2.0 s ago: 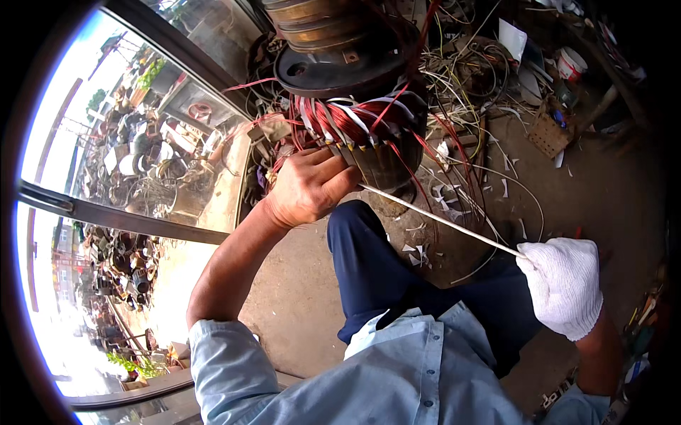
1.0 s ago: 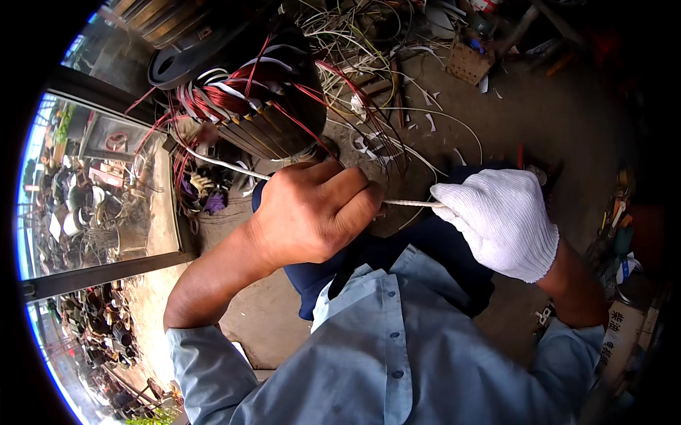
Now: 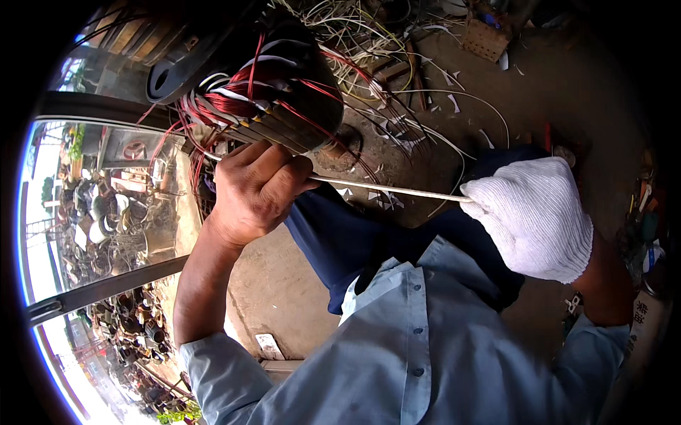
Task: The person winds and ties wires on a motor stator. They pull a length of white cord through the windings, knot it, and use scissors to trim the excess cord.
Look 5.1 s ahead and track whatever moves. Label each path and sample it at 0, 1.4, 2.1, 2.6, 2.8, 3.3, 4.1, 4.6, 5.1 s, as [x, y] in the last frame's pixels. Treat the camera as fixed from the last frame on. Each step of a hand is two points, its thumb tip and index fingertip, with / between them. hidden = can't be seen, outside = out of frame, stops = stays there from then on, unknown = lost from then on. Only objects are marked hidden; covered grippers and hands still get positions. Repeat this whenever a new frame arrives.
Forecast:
white cord-like sleeve on red lead wire: [340, 182] [283, 197] [334, 194] [306, 172] [272, 183] [281, 207] [350, 203] [297, 185] [285, 225]
left hand: [309, 187]/[306, 166] [392, 226]/[405, 209] [296, 188]/[288, 168] [217, 156]/[217, 132] [377, 227]/[389, 177] [390, 244]/[405, 226] [321, 203]/[322, 186] [204, 162]/[200, 142] [241, 202]/[242, 180]
right hand: [477, 213]/[478, 198] [448, 228]/[447, 209] [471, 226]/[475, 209] [469, 200]/[476, 191] [460, 209]/[459, 193] [450, 248]/[449, 235] [458, 230]/[472, 219] [459, 220]/[465, 211] [385, 274]/[388, 275]

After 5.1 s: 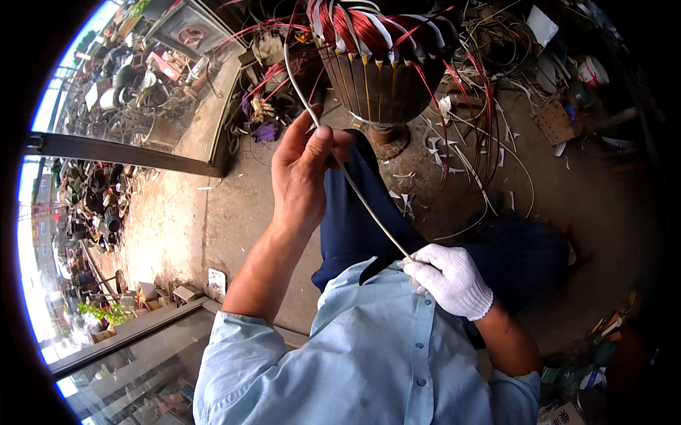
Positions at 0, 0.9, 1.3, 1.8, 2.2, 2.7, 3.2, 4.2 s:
white cord-like sleeve on red lead wire: [346, 173] [327, 247] [290, 186] [284, 179] [276, 180] [302, 207] [289, 235] [294, 184]
left hand: [320, 126]/[322, 108] [305, 164]/[332, 165] [303, 255]/[329, 265] [310, 271]/[329, 285] [303, 259]/[323, 271] [307, 267]/[320, 286] [292, 250]/[314, 268] [318, 267]/[326, 288]
right hand: [409, 267]/[408, 270] [330, 287]/[335, 294] [287, 209]/[287, 213] [277, 197]/[278, 217] [261, 210]/[271, 211] [250, 80]/[255, 86] [237, 160]/[244, 174] [253, 63]/[252, 82]

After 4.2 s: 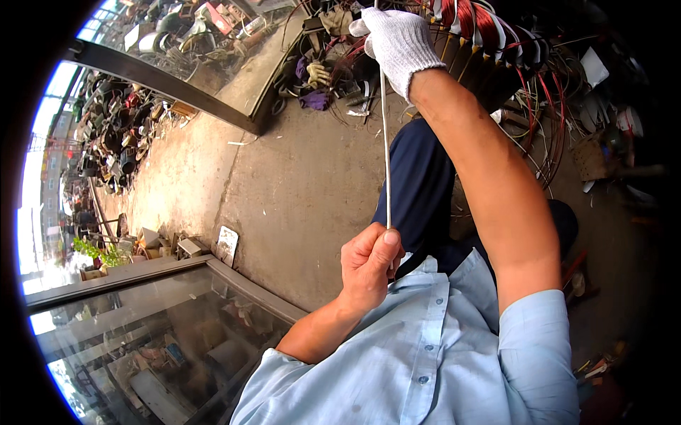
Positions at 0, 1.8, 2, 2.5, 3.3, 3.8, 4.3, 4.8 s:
white cord-like sleeve on red lead wire: [385, 138] [379, 169] [361, 81] [380, 140] [365, 79] [395, 129] [426, 116] [429, 152]
left hand: [391, 231]/[389, 257] [376, 184]/[393, 209] [366, 178]/[382, 204] [385, 193]/[389, 226] [374, 180]/[390, 203] [391, 234]/[391, 249] [411, 240]/[417, 263] [441, 221]/[442, 234]
right hand: [360, 15]/[352, 32] [351, 71]/[356, 85] [344, 94]/[349, 112] [359, 24]/[362, 29] [354, 93]/[359, 112] [380, 42]/[369, 55] outside [453, 184]/[444, 177]

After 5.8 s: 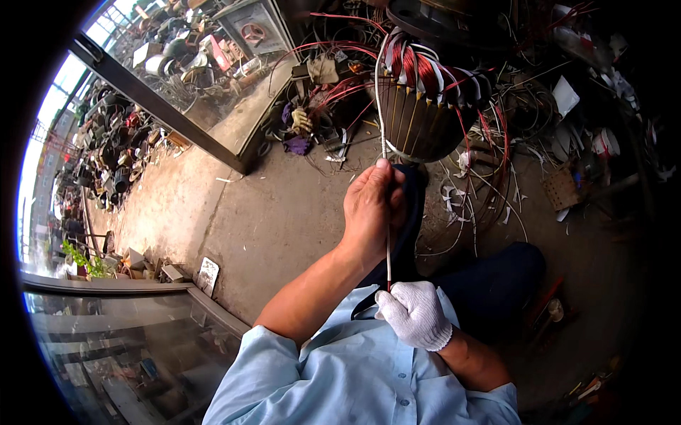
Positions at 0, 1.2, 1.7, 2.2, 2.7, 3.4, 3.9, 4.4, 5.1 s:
white cord-like sleeve on red lead wire: [383, 149] [377, 124] [382, 161] [381, 174] [373, 148] [382, 210] [376, 174] [384, 152] [370, 140]
left hand: [379, 158]/[395, 178] [378, 135]/[394, 140] [379, 113]/[394, 115] [377, 78]/[389, 76] [370, 160]/[392, 162] [385, 132]/[402, 137] [380, 88]/[395, 92] [391, 57]/[401, 61] [409, 27]/[408, 26]
right hand: [377, 297]/[387, 311] [380, 261]/[378, 276] [374, 270]/[378, 291] [376, 261]/[381, 280] [366, 272]/[378, 288] [365, 274]/[378, 293] [360, 274]/[375, 291] [366, 269]/[380, 288] [338, 268]/[361, 284]

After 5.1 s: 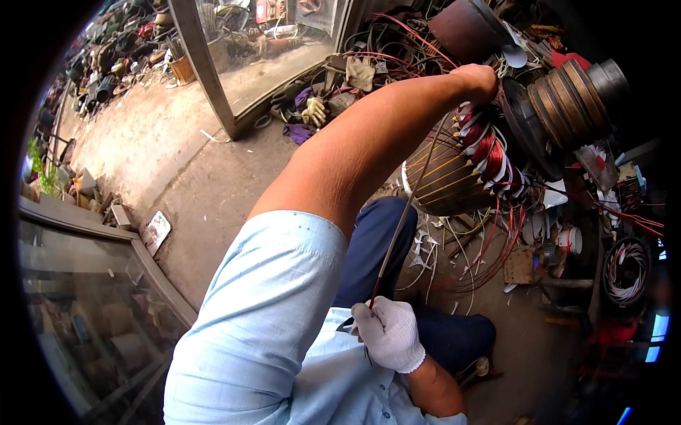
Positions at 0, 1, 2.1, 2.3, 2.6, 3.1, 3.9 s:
white cord-like sleeve on red lead wire: [415, 189] [401, 178] [374, 199] [381, 213] [407, 202] [402, 214] [383, 236]
left hand: [484, 94]/[482, 91] [478, 96]/[475, 93] [434, 73]/[433, 69] [444, 104]/[444, 108] [469, 102]/[468, 110] [444, 146]/[449, 156] [420, 177]/[424, 187]
right hand: [354, 308]/[370, 327] [356, 309]/[366, 325] [355, 323]/[361, 334] [335, 338]/[350, 345] [335, 326]/[346, 334] [323, 332]/[330, 338] [345, 295]/[335, 305]

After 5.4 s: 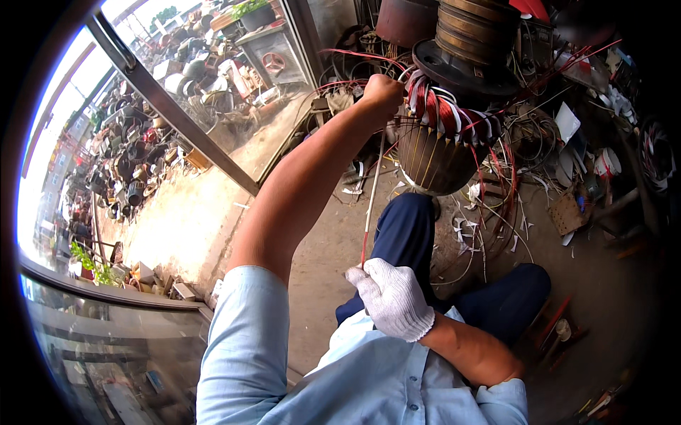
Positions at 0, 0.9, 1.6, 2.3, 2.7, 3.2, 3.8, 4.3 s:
white cord-like sleeve on red lead wire: [378, 170] [381, 155] [364, 163] [376, 153] [370, 142] [376, 140] [382, 130] [393, 129]
left hand: [405, 86]/[404, 94] [418, 81]/[413, 76] [391, 96]/[400, 104] [403, 90]/[404, 101] [397, 80]/[394, 79] [405, 74]/[409, 72] [424, 74]/[424, 72] [439, 73]/[437, 71]
right hand: [351, 276]/[361, 280] [343, 282]/[340, 273] [337, 273]/[347, 276] [337, 281]/[347, 280] [338, 263]/[354, 268] [340, 262]/[351, 261] [326, 251]/[336, 252] [353, 247]/[361, 246]

